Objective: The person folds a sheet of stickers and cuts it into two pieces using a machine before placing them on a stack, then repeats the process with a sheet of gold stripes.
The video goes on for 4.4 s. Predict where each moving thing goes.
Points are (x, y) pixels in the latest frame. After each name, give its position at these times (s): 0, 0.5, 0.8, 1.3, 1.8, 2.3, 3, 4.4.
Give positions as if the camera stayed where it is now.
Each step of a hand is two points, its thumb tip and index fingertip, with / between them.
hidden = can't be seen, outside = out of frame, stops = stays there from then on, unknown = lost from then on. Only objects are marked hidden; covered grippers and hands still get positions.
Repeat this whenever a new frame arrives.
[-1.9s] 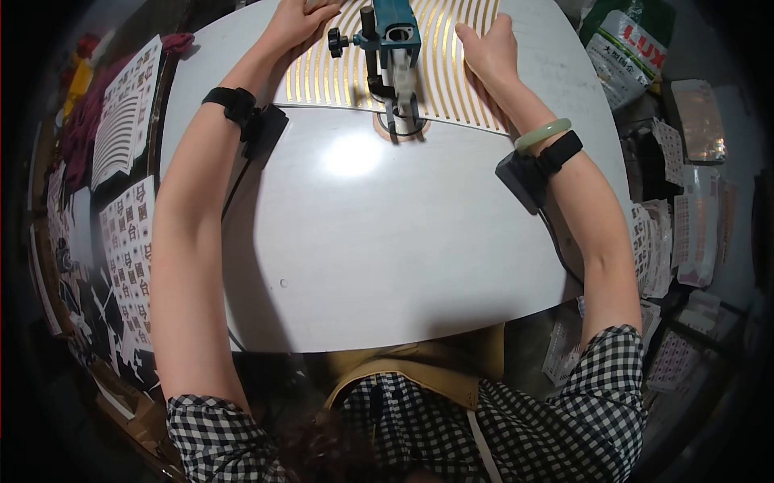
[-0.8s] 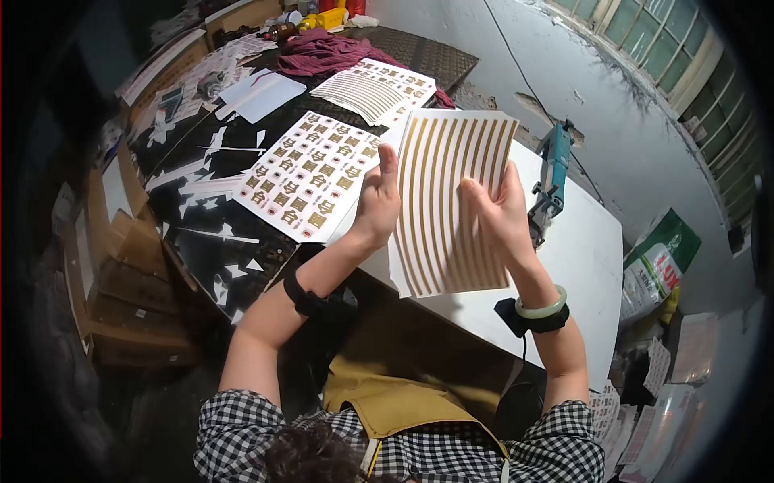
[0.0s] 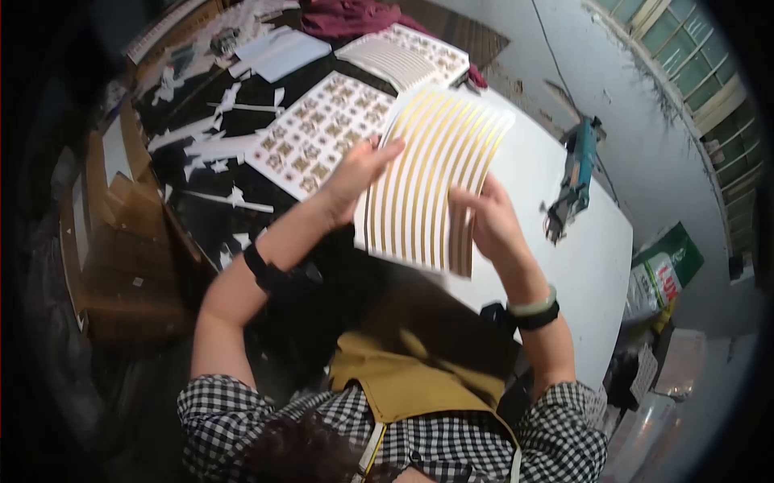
gold-striped sheet stack: (433, 181) (422, 154) (401, 61) (406, 56) (411, 76) stops
large sheet stack with gold characters and stripes: hidden hidden hidden (579, 428) (579, 428) (575, 435) (577, 436) (640, 325)
left hand: (406, 155)/(409, 145) (397, 129)/(414, 115) (364, 11)/outside (432, 85)/(441, 54) (600, 419)/(599, 414) (587, 391)/(580, 393) (590, 388)/(591, 377) (575, 331)/(594, 298)
right hand: (454, 198)/(449, 173) (508, 158)/(492, 153) (441, 87)/(440, 82) (406, 85)/(418, 82) (556, 447)/(553, 449) (539, 480)/(529, 481) outside (645, 414)/(656, 397)

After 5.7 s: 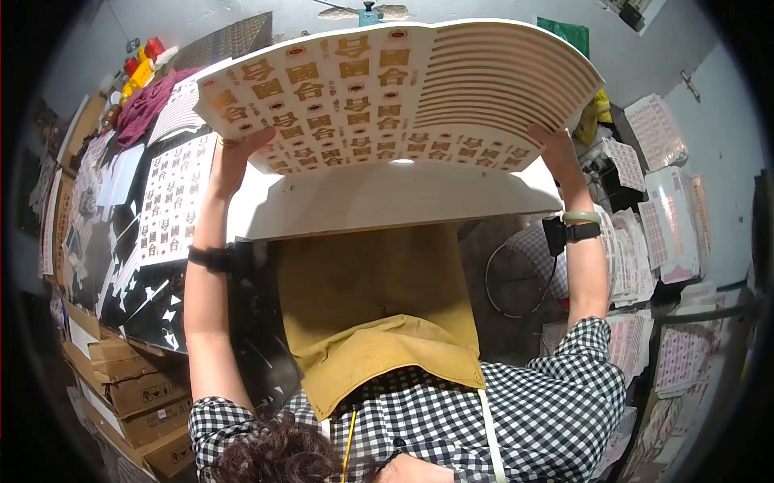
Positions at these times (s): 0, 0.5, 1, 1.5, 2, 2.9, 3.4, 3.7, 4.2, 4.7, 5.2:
large sheet stack with gold characters and stripes: (409, 103) (409, 101) (400, 192) (387, 192) (385, 182) (381, 172) (381, 174) (376, 168) (376, 167) (376, 164) (376, 160)
left hand: (269, 134)/(264, 111) (269, 128)/(264, 105) (284, 187)/(284, 180) (284, 185)/(285, 181) (285, 171)/(285, 169) (283, 159)/(284, 158) unknown
right hand: (529, 129)/(531, 114) (532, 120)/(530, 109) (507, 170)/(505, 162) (488, 160)/(486, 163) (484, 152)/(484, 155) (478, 143)/(481, 147) stops

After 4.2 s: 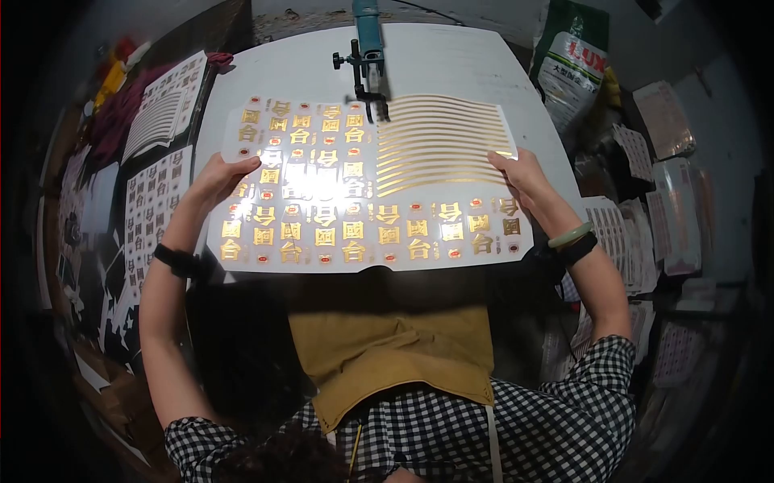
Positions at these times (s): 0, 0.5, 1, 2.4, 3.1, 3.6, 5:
large sheet stack with gold characters and stripes: (371, 178) (371, 173) (370, 167) (371, 157) (371, 150) (371, 144) (368, 127)
left hand: (259, 161)/(261, 154) (260, 153)/(261, 151) (259, 147)/(261, 146) (261, 140)/(260, 137) (261, 138)/(259, 136) (262, 133)/(260, 131) (267, 112)/(265, 112)
right hand: (490, 156)/(489, 156) (491, 155)/(490, 154) (489, 151)/(488, 152) (486, 137)/(488, 137) (483, 126)/(484, 126) (480, 119)/(481, 121) (478, 112)/(480, 112)

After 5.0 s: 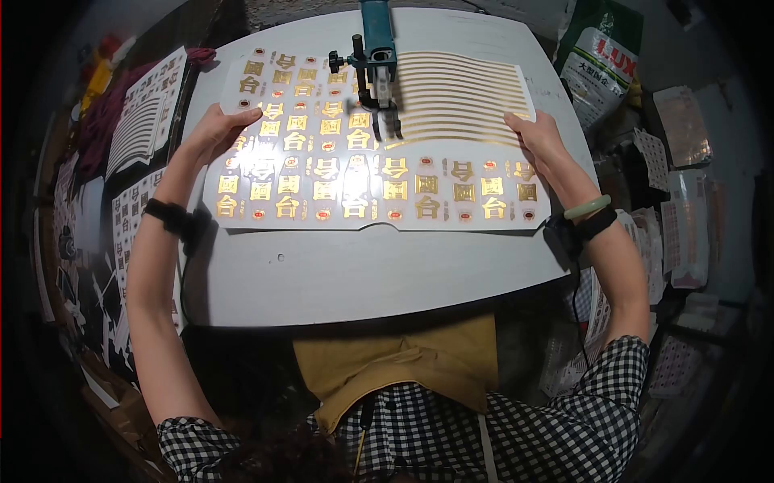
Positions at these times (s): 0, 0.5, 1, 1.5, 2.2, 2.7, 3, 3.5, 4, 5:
large sheet stack with gold characters and stripes: (380, 130) (380, 125) (380, 121) (380, 114) (377, 108) (377, 106) (377, 108) (378, 107) (379, 105) (355, 137)
left hand: (261, 113)/(259, 110) (261, 107)/(260, 105) (262, 103)/(260, 103) (262, 98)/(261, 99) (262, 95)/(260, 96) (260, 98)/(259, 99) (258, 107)/(254, 109) (256, 111)/(252, 112) (257, 113)/(253, 114) (264, 205)/(261, 202)
right hand: (506, 117)/(506, 116) (504, 112)/(505, 111) (502, 104)/(504, 105) (501, 97)/(503, 100) (497, 89)/(500, 93) (493, 81)/(498, 83) (488, 72)/(492, 74) (486, 68)/(491, 69) (484, 65)/(488, 65) (428, 38)/(426, 34)

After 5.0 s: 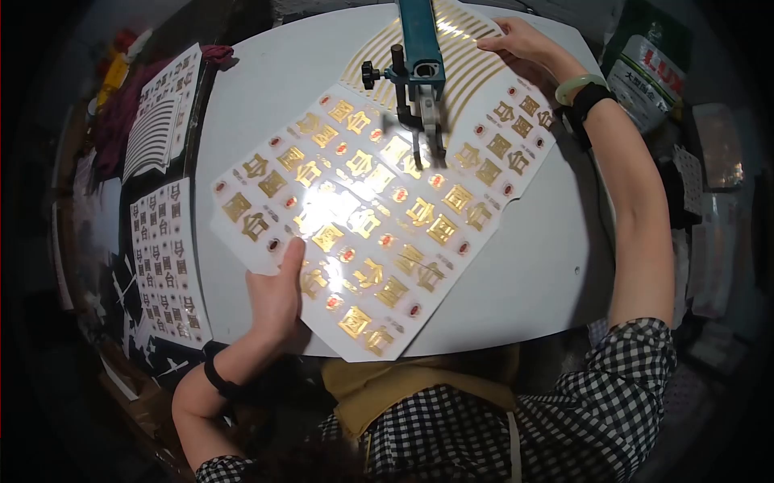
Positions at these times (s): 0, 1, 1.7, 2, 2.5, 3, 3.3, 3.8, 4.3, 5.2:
large sheet stack with gold characters and stripes: (397, 163) (392, 162) (390, 149) (391, 139) (392, 129) (387, 141) (387, 151) (387, 156) (382, 150) (394, 127)
left hand: (295, 242)/(290, 233) (281, 232)/(280, 221) (270, 197)/(271, 185) (269, 180)/(270, 168) (268, 178)/(268, 166) (271, 209)/(270, 199) (284, 238)/(282, 228) (299, 256)/(295, 241) (296, 250)/(293, 234) (272, 170)/(272, 162)
right hand: (479, 44)/(476, 38) (484, 48)/(481, 42) (503, 59)/(504, 58) (511, 62)/(511, 61) (501, 50)/(503, 48) (477, 39)/(479, 30) (466, 33)/(465, 23) (444, 28)/(433, 21) (442, 26)/(432, 18) (504, 51)/(508, 45)

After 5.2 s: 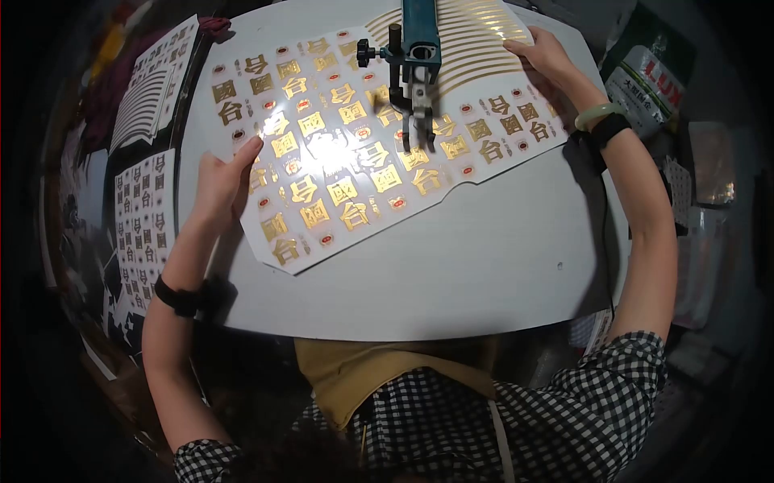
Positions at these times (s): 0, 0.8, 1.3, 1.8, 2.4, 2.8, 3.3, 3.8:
large sheet stack with gold characters and stripes: (386, 106) (394, 93) (402, 87) (411, 85) (416, 83) (418, 79) (423, 77) (426, 75)
left hand: (258, 141)/(260, 134) (266, 104)/(265, 111) (274, 84)/(272, 93) (285, 70)/(281, 80) (295, 59)/(288, 67) (300, 50)/(294, 56) (307, 41)/(296, 44) (316, 33)/(304, 36)
right hand: (504, 43)/(510, 37) (527, 63)/(536, 62) (536, 78)/(549, 79) (544, 89)/(558, 92) (550, 97)/(566, 101) (553, 103)/(570, 106) (556, 110)/(573, 114) (559, 117)/(575, 121)

